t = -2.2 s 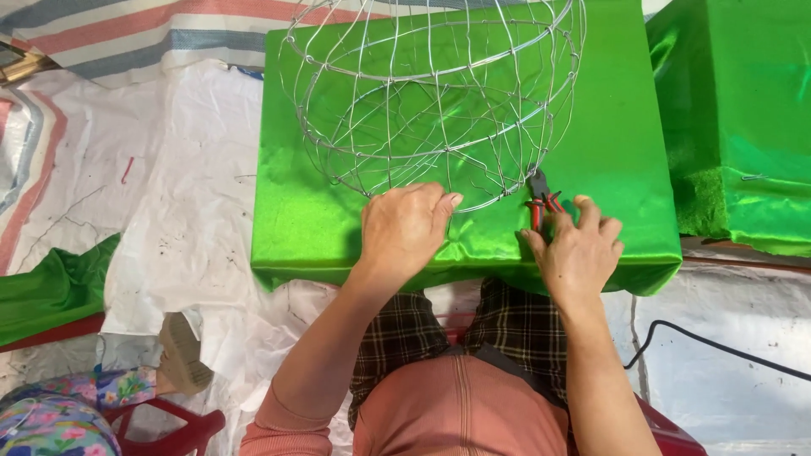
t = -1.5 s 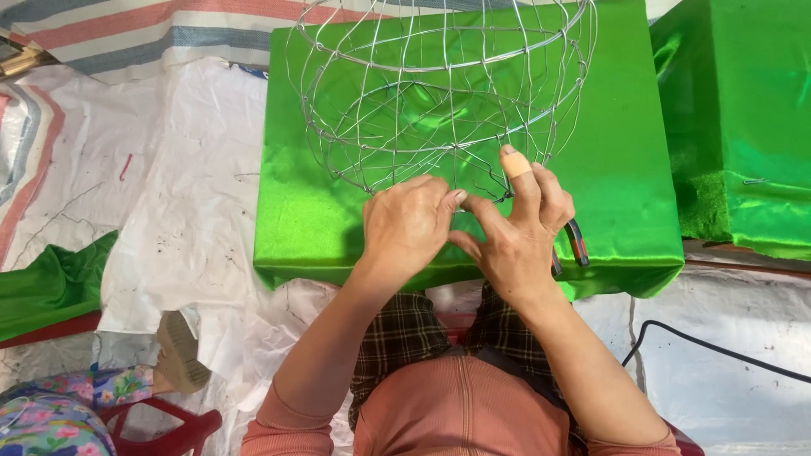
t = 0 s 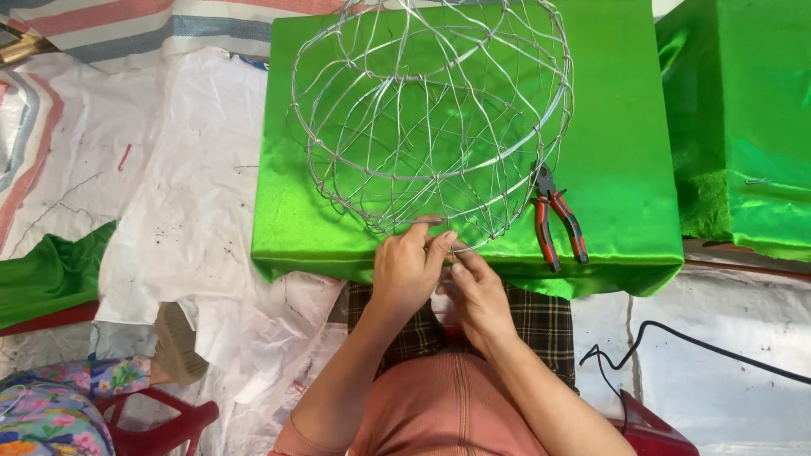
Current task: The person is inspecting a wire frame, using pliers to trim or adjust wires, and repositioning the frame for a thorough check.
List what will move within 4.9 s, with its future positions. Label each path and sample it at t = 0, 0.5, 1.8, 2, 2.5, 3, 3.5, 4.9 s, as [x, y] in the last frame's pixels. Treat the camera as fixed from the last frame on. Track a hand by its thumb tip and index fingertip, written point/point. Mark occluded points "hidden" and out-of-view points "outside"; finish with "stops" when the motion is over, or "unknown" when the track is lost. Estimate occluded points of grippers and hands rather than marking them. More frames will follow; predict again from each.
silver wire lantern frame: [428, 111] [432, 114] [436, 111] [446, 114] [401, 113] [379, 123] [394, 126] [410, 129]
left hand: [453, 233]/[441, 222] [453, 237]/[443, 229] [454, 234]/[451, 217] [459, 244]/[444, 209] [365, 212]/[357, 180] [289, 216]/[304, 191] [314, 222]/[304, 193] [315, 233]/[299, 198]
right hand: [450, 264]/[449, 243] [451, 251]/[449, 237] [454, 267]/[460, 238] [461, 269]/[462, 244] [526, 244]/[526, 226] [508, 198]/[520, 174] [483, 254]/[492, 236] [415, 169]/[410, 165]

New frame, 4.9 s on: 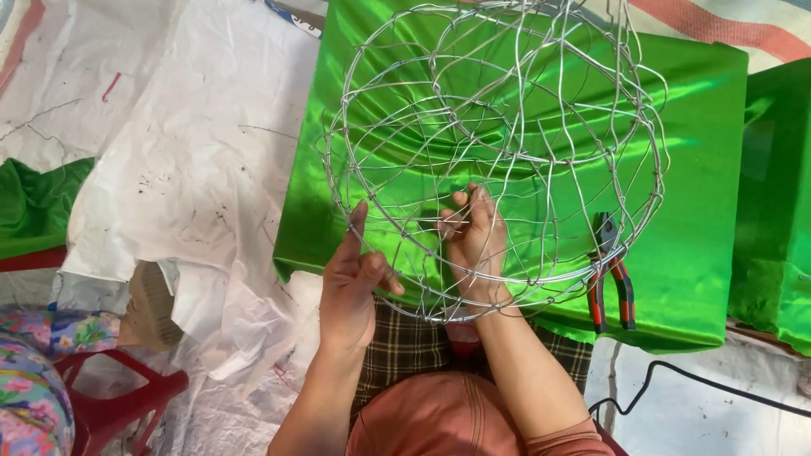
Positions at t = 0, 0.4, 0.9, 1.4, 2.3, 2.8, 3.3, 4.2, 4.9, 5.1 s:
silver wire lantern frame: [494, 155] [495, 154] [486, 150] [489, 141] [488, 142] [488, 146] [531, 160] [558, 152] [538, 155] [527, 152]
left hand: [378, 258]/[359, 211] [385, 259]/[365, 211] [369, 250]/[349, 205] [361, 237]/[341, 193] [341, 230]/[332, 190] [336, 230]/[331, 190] [384, 260]/[369, 214] [436, 236]/[454, 214] [438, 215]/[443, 201] [435, 205]/[439, 188]
right hand: [478, 192]/[471, 184] [473, 187]/[475, 178] [482, 201]/[496, 198] [463, 231]/[489, 201] [456, 216]/[457, 190] [443, 202]/[458, 197] [471, 188]/[483, 195] [485, 188]/[497, 190] [474, 197]/[476, 199] [465, 215]/[460, 201]

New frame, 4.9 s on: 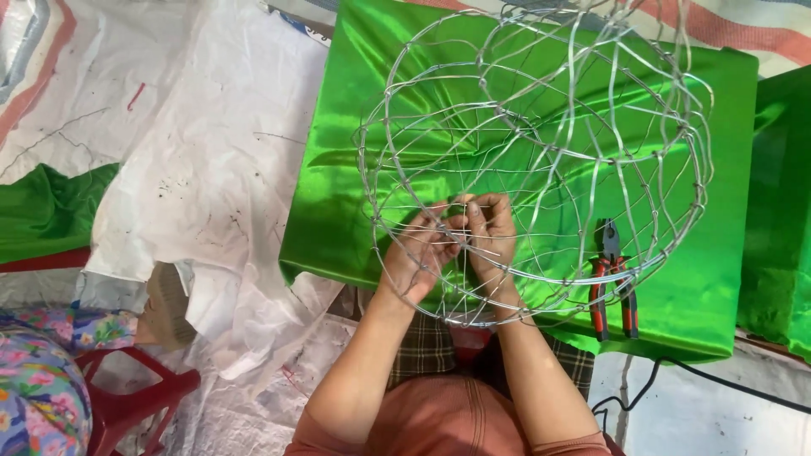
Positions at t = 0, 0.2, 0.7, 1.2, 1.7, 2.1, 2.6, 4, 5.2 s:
silver wire lantern frame: [535, 162] [524, 159] [531, 181] [539, 182] [515, 172] [485, 166] [479, 170] [482, 172] [466, 181]
left hand: [436, 220]/[442, 206] [433, 211]/[438, 195] [436, 212]/[443, 205] [433, 199]/[442, 194] [423, 191]/[435, 184] [411, 190]/[422, 183] [402, 197]/[427, 193] [435, 243]/[434, 218] [443, 226]/[434, 205]
right hand: [471, 203]/[474, 205] [463, 220]/[458, 207] [450, 276]/[472, 215] [457, 308]/[491, 252] [538, 271]/[497, 255] [560, 247]/[521, 232] [550, 253]/[520, 239] [536, 259]/[509, 240] [539, 259]/[510, 240]

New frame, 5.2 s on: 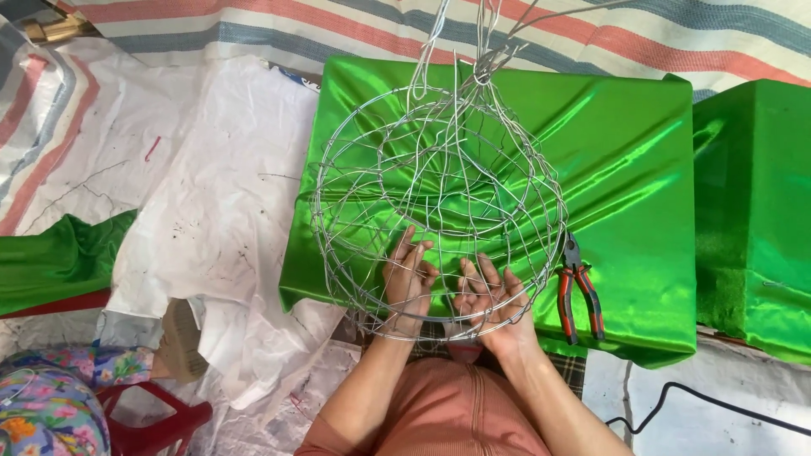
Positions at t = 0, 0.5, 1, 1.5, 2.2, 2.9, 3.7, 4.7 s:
silver wire lantern frame: [438, 206] [435, 207] [440, 204] [442, 193] [441, 193] [451, 195] stops
left hand: [422, 248]/[413, 229] [416, 246]/[399, 240] [419, 244]/[402, 234] [422, 240]/[400, 232] [415, 314]/[408, 291] [395, 336]/[399, 333] [359, 333]/[376, 308] [387, 330]/[388, 316]
right hand: [508, 272]/[482, 256] [517, 274]/[475, 263] [461, 300]/[452, 285] [467, 277]/[459, 236] [476, 241]/[465, 234] [477, 245]/[468, 242] [472, 248]/[463, 245] [473, 263]/[458, 248]

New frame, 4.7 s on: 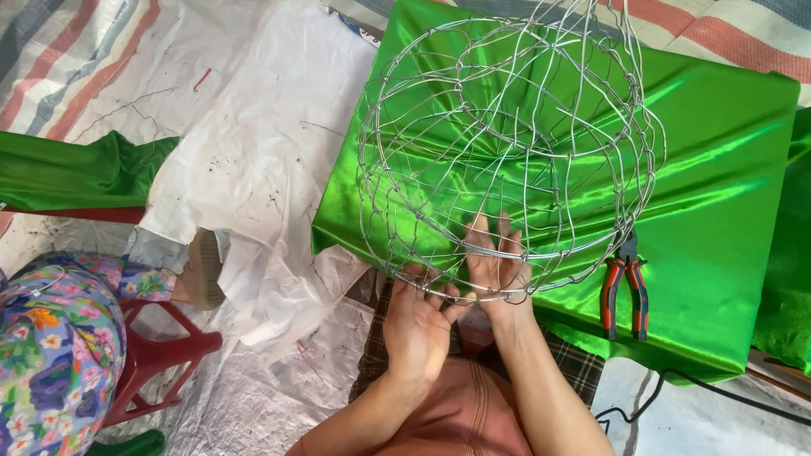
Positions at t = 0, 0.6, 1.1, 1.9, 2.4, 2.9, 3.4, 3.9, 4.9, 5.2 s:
silver wire lantern frame: [509, 155] [501, 156] [505, 159] [511, 161] [509, 162] [504, 163] [502, 165] [499, 164] [498, 115] [520, 102]
left hand: [417, 285]/[421, 270] [409, 285]/[412, 280] [413, 289]/[423, 281] [429, 293]/[436, 280] [431, 291]/[429, 279] [433, 292]/[431, 276] [431, 289]/[431, 279] [435, 291]/[437, 279] [468, 239]/[473, 227] [481, 234]/[491, 222]
right hand: [517, 234]/[503, 218] [540, 312]/[567, 300] [488, 328]/[518, 310] [484, 296]/[497, 280] [478, 296]/[491, 284] [470, 303]/[481, 287] [541, 317]/[544, 306] [524, 282]/[523, 290] [544, 225]/[536, 226] [564, 216]/[554, 225]

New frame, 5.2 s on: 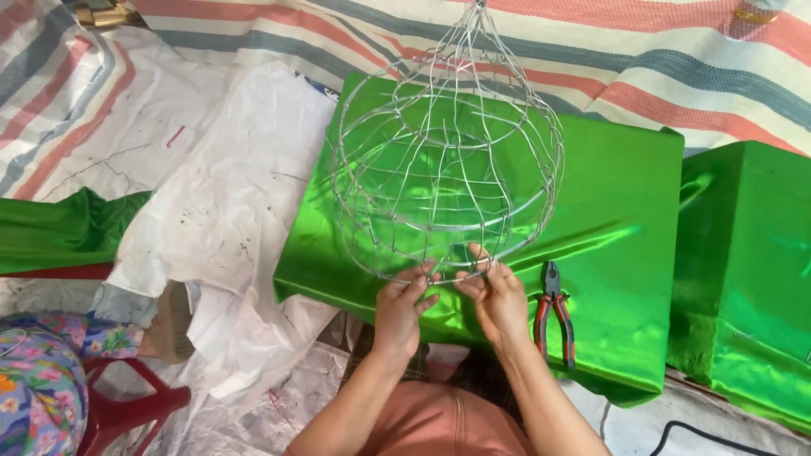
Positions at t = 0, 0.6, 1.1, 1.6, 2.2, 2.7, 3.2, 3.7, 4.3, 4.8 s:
silver wire lantern frame: [449, 165] [471, 187] [476, 196] stops
left hand: [422, 280]/[429, 269] [437, 306]/[434, 280] [427, 322]/[435, 303] [371, 293]/[378, 291] [380, 266]/[397, 254] [346, 238]/[357, 232] [365, 230]/[365, 213] [381, 223]/[379, 216] [386, 216]/[378, 218] [387, 211]/[378, 216]
right hand: [494, 260]/[484, 269] [498, 300]/[497, 277] [505, 330]/[509, 312] [539, 323]/[542, 305] [528, 318]/[534, 301] [508, 325]/[512, 317] [499, 325]/[503, 314] [498, 322]/[502, 303] stops

